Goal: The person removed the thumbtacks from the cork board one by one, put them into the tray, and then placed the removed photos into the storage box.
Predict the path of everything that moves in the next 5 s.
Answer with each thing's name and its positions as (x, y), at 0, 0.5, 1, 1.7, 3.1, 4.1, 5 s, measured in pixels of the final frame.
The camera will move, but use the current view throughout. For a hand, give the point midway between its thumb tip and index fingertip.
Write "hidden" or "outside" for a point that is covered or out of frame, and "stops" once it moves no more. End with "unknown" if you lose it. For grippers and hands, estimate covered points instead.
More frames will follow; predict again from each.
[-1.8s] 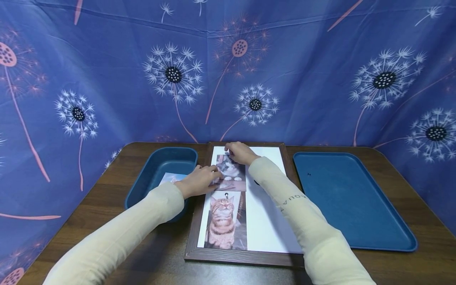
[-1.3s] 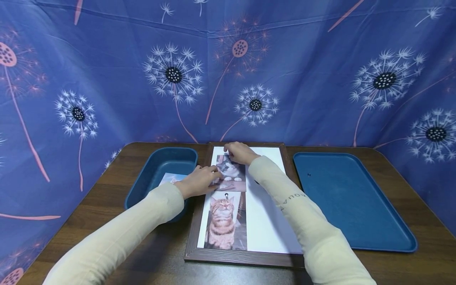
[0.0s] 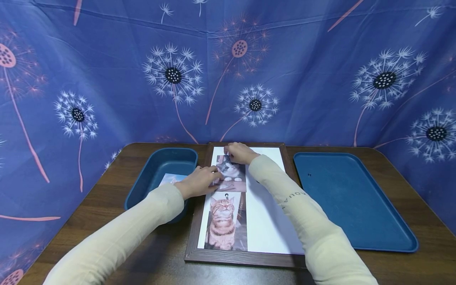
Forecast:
small black thumbtack: (229, 155) (229, 155) (229, 155) (232, 159) (254, 165) (284, 163) (305, 163)
right hand: (232, 156) (232, 155) (233, 155) (237, 159) (257, 168) (288, 163) (310, 165)

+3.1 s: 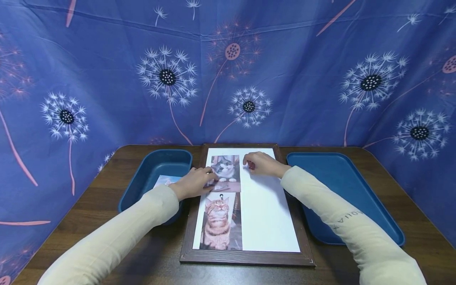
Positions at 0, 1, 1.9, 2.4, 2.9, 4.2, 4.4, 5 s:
small black thumbtack: (248, 165) (277, 162) (298, 163) (300, 164) (300, 164) hidden hidden hidden
right hand: (252, 168) (281, 163) (303, 164) (304, 166) (304, 164) (271, 159) (265, 161) (252, 164)

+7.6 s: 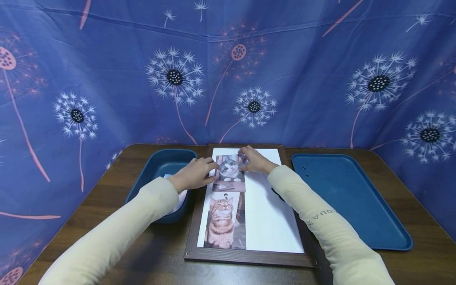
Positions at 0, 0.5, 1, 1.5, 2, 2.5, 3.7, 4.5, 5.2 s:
gray and white cat photo: (230, 173) (230, 173) (229, 173) (230, 172) (230, 172) (231, 170) (230, 168) (227, 164) (212, 169)
left hand: (222, 175) (213, 168) (201, 164) (187, 164) (172, 165) (155, 163) (147, 169) stops
right hand: (244, 162) (243, 160) (244, 159) (244, 160) (244, 160) (244, 158) (248, 152) (246, 150) (230, 154)

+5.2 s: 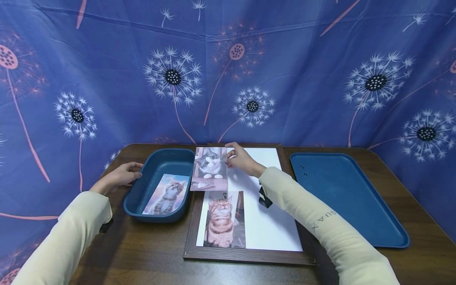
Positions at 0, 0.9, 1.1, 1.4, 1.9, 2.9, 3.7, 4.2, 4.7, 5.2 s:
gray and white cat photo: (210, 169) (186, 175) (181, 178) (175, 179) (173, 182) (171, 187) (172, 191) stops
left hand: (145, 172) (145, 172) (145, 172) (145, 172) (145, 172) (145, 172) (145, 172) (143, 169) (143, 164) (150, 163)
right hand: (229, 153) (206, 159) (201, 161) (195, 162) (190, 163) (185, 166) (190, 168) (198, 166) (211, 166) (225, 172)

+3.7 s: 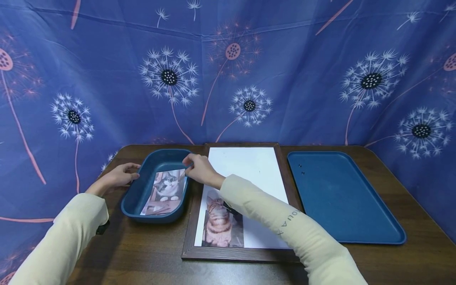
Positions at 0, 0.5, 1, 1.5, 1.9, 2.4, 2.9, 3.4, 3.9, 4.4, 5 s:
left hand: (142, 173) (141, 170) (140, 165) (148, 163) (159, 165) (172, 170) (185, 178) (195, 183) (202, 188) (209, 195) (214, 206)
right hand: (187, 168) (195, 166) (208, 166) (222, 171) (227, 179) (231, 186) (231, 192) (231, 194) (228, 194) stops

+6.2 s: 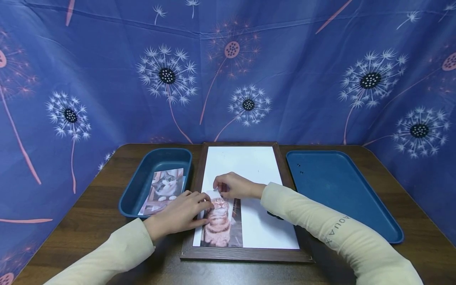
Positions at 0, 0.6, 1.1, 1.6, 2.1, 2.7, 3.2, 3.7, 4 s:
small black thumbtack: (221, 192) (221, 192) (221, 192) (221, 189) (227, 185) (241, 182) (255, 178) (272, 171) (281, 169)
right hand: (221, 194) (221, 194) (222, 194) (224, 190) (231, 186) (245, 183) (258, 180) (275, 174) (284, 171)

